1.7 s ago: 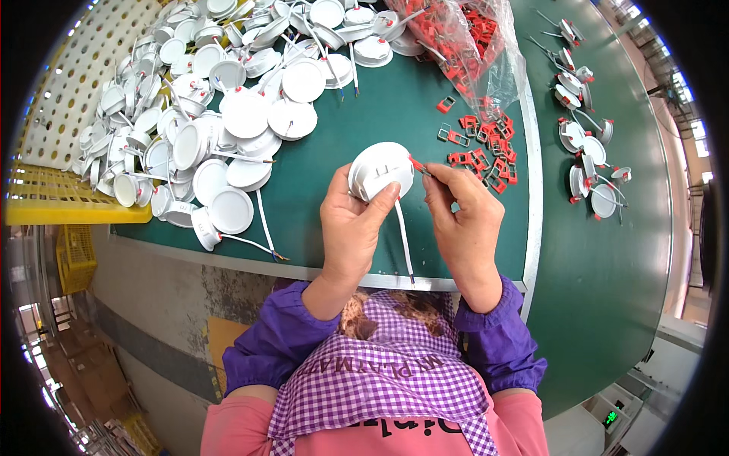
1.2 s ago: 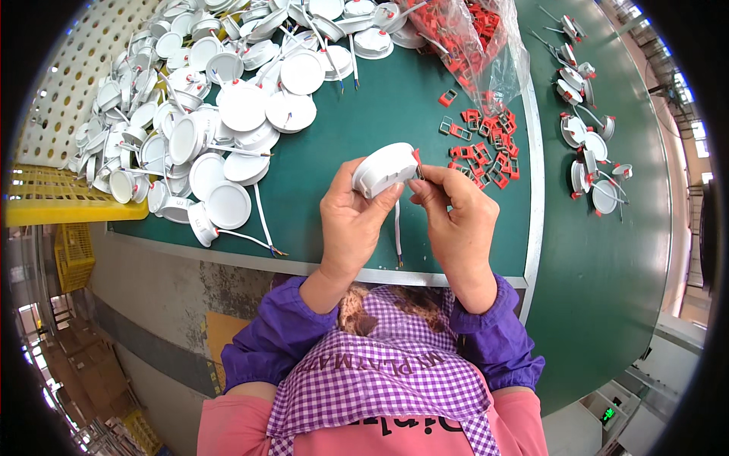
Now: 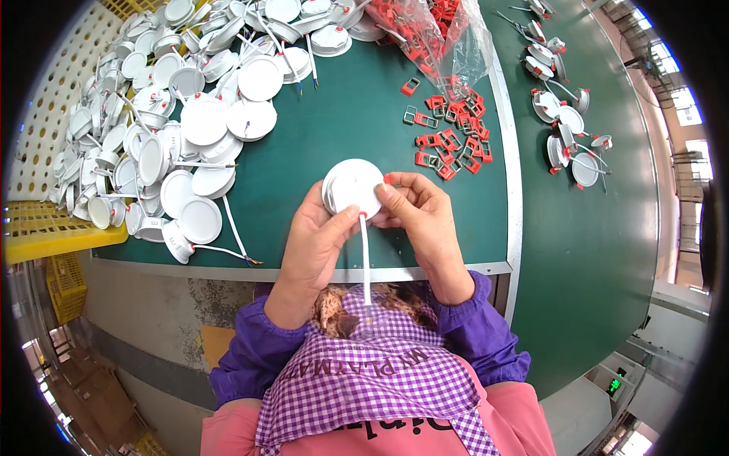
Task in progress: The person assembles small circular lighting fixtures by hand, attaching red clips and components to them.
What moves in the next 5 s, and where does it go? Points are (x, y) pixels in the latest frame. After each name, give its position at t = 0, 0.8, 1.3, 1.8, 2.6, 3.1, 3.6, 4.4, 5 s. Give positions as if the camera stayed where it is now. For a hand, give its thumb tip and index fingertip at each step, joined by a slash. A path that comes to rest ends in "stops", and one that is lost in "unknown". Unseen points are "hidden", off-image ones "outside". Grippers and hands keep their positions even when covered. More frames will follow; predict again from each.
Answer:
round white light fixture: (353, 189) (335, 180) (361, 202) (359, 208) (371, 228) (544, 165) (584, 240) stops
round white light fixture: (252, 119) (252, 119) (252, 119) (252, 119) (252, 119) (252, 119) (261, 110) (338, 186) (365, 203)
red spring clip: (425, 160) (426, 160) (396, 181) (394, 188) (414, 202) hidden hidden hidden hidden
red spring clip: hidden hidden (415, 170) (415, 170) (415, 170) (415, 170) (416, 175) (419, 184) (390, 189)
left hand: (358, 209)/(351, 178) (333, 183)/(335, 161) (382, 208)/(373, 187) (385, 219)/(378, 192) (396, 244)/(394, 216) (280, 170)/(289, 132) (257, 133)/(263, 100) (320, 186)/(329, 171) (378, 210)/(373, 190)
right hand: (381, 188)/(380, 181) (432, 165)/(441, 155) (411, 189)/(418, 182) (406, 206)/(411, 195) (410, 227)/(418, 187) (552, 187)/(533, 176) (406, 169)/(417, 171) (420, 201)/(428, 205) (401, 211)/(403, 200)

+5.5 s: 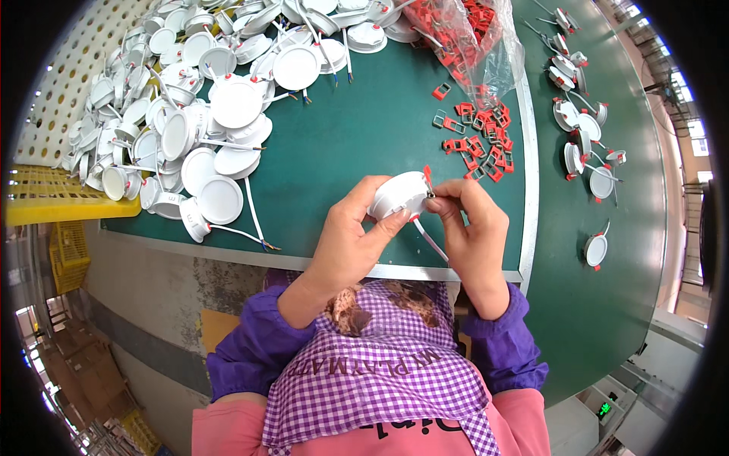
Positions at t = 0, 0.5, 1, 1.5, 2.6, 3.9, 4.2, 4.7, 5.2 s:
round white light fixture: (400, 196) (409, 216) (391, 224) (377, 207) (393, 196) (422, 242) (520, 195) (578, 199) (578, 199)
round white light fixture: (169, 205) (169, 205) (169, 205) (169, 205) (169, 205) (169, 205) (169, 205) (168, 203) (247, 165)
round white light fixture: (194, 219) (194, 219) (194, 219) (194, 219) (194, 219) (194, 219) (194, 219) (194, 219) (275, 186)
round white light fixture: (220, 199) (220, 199) (220, 199) (220, 199) (220, 199) (220, 199) (220, 199) (220, 199) (312, 186)
round white light fixture: (237, 160) (237, 160) (237, 160) (237, 160) (237, 160) (237, 160) (237, 160) (237, 160) (327, 138)
round white light fixture: (199, 170) (199, 170) (199, 170) (199, 170) (199, 170) (199, 170) (199, 170) (199, 170) (251, 130)
red spring clip: (427, 179) (438, 194) (410, 204) (362, 180) (364, 211) (391, 249) (497, 178) hidden hidden
red spring clip: hidden hidden hidden (450, 150) (423, 191) (456, 229) hidden hidden hidden
left hand: (408, 213)/(400, 186) (415, 231)/(414, 206) (409, 232)/(404, 211) (364, 193)/(359, 168) (403, 210)/(390, 185) (430, 262)/(429, 241) (394, 236)/(397, 196) (163, 203)/(154, 198) (258, 174)/(223, 163)
right hand: (440, 204)/(442, 192) (435, 218)/(441, 186) (434, 208)/(435, 188) (450, 155)/(452, 150) (425, 213)/(429, 198) (446, 252)/(454, 220) (537, 208)/(537, 193) (515, 128)/(522, 116) (465, 146)/(473, 125)

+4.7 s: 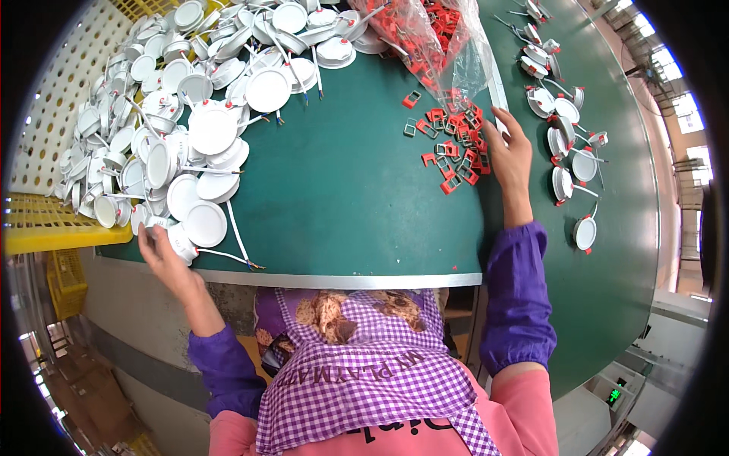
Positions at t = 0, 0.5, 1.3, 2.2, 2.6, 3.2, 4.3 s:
round white light fixture: (158, 227) (230, 186) (234, 214) (364, 216) (371, 221) (389, 245) (395, 260)
round white light fixture: (181, 243) (257, 203) (267, 213) stops
round white light fixture: (205, 223) (292, 201) (306, 206) stops
round white light fixture: (218, 185) (302, 153) (317, 151) stops
round white light fixture: (183, 196) (230, 151) (227, 179) stops
red spring clip: hidden hidden (403, 193) (401, 197) (401, 206) (425, 228) hidden
left hand: (153, 227)/(145, 223) (241, 193)/(207, 185) (231, 229)/(204, 204) (377, 239)/(343, 174) (390, 233)/(375, 202) (401, 261)/(398, 231) (403, 260)/(402, 238)
right hand: (489, 123)/(495, 111) (440, 147)/(446, 124) (410, 204)/(416, 201) (408, 215)/(414, 202) (414, 233)/(411, 212) (421, 251)/(434, 224) (433, 217)/(444, 211)

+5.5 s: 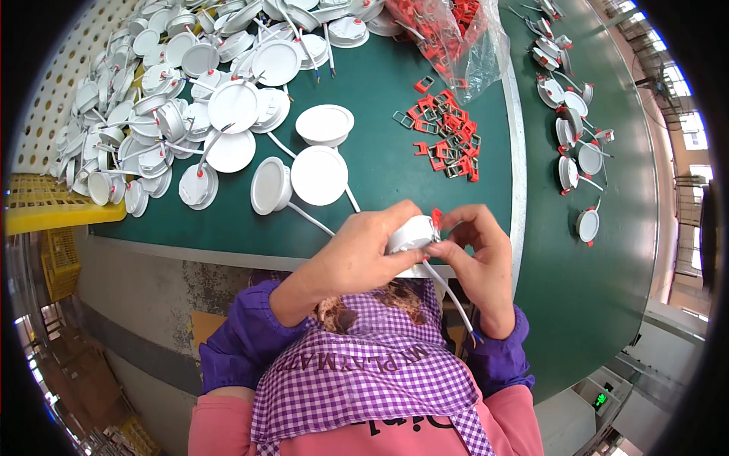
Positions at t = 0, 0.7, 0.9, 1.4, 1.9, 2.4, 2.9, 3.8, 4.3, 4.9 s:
round white light fixture: (411, 236) (507, 213) (582, 173) stops
round white light fixture: (271, 186) (271, 186) (273, 184) (221, 204) (390, 213) (399, 212) (413, 233) (601, 212) (588, 220) (550, 248)
red spring clip: hidden hidden hidden (454, 168) (419, 196) (424, 199) (441, 216) (594, 223) (580, 236) (535, 259)
left hand: (419, 254)/(420, 225) (374, 236)/(379, 201) (258, 213)/(252, 158) (238, 213)/(209, 193) (400, 225)/(392, 199) (405, 229)/(399, 201) (420, 252)/(413, 226) (332, 189)/(322, 138) (320, 196)/(321, 148) (411, 244)/(423, 220)
right hand: (435, 245)/(446, 222) (523, 223)/(513, 209) (557, 220)/(546, 210) (449, 181)/(455, 180) (438, 215)/(436, 203) (432, 224)/(432, 208) (436, 236)/(443, 204) (584, 204)/(579, 193) (615, 226)/(620, 220) (568, 246)/(580, 248)

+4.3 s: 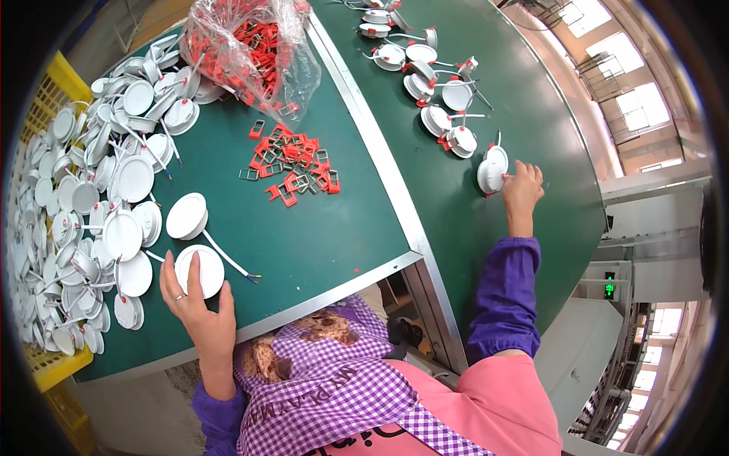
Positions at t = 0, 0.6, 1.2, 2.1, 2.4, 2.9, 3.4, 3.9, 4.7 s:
round white light fixture: (490, 176) (458, 222) (261, 272) (271, 272) (262, 267) (260, 267) (263, 272) (285, 278) (460, 160)
red spring clip: (487, 194) (449, 239) (391, 259) (266, 297) (260, 287) (257, 288) (259, 292) (277, 298) hidden
red spring clip: hidden hidden hidden (291, 181) (290, 239) (289, 242) (295, 242) (317, 244) hidden
left hand: (216, 288)/(194, 253) (301, 300)/(298, 277) (277, 280)/(261, 255) (294, 282)/(282, 262) (286, 273)/(274, 255) (288, 273)/(272, 253) (289, 279)/(274, 260) (308, 294)/(294, 264) (215, 280)/(198, 239)
right hand: (521, 167)/(525, 159) (475, 212)/(491, 206) (343, 216)/(338, 203) (299, 186)/(301, 176) (300, 246)/(301, 227) (303, 260)/(300, 245) (305, 266)/(304, 250) (322, 265)/(314, 234) (334, 193)/(340, 168)

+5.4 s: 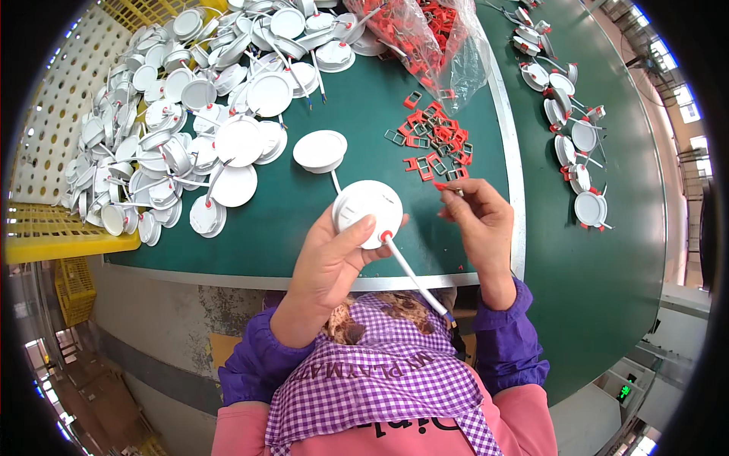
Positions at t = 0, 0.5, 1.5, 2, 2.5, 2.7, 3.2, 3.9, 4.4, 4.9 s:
round white light fixture: (368, 213) (378, 211) (392, 236) (380, 239) (400, 224) (401, 218) (399, 215) (411, 237) (459, 233) (568, 172)
red spring clip: (445, 187) (408, 199) (421, 216) (367, 208) (368, 218) (366, 218) (373, 231) (381, 247) (424, 233) hidden
red spring clip: hidden hidden hidden (455, 179) (441, 204) (437, 204) (427, 210) (448, 228) hidden hidden
left hand: (368, 216)/(373, 189) (395, 216)/(386, 199) (406, 251)/(400, 230) (380, 238)/(377, 194) (386, 219)/(386, 209) (394, 221)/(379, 211) (408, 231)/(398, 207) (416, 254)/(412, 231) (429, 266)/(428, 228) (305, 165)/(314, 134)
right hand: (448, 196)/(446, 188) (417, 222)/(419, 209) (420, 236)/(426, 206) (464, 187)/(460, 178) (449, 206)/(451, 197) (445, 214)/(449, 206) (431, 232)/(435, 220) (440, 251)/(449, 211) (480, 239)/(478, 224) (479, 204)/(476, 192)

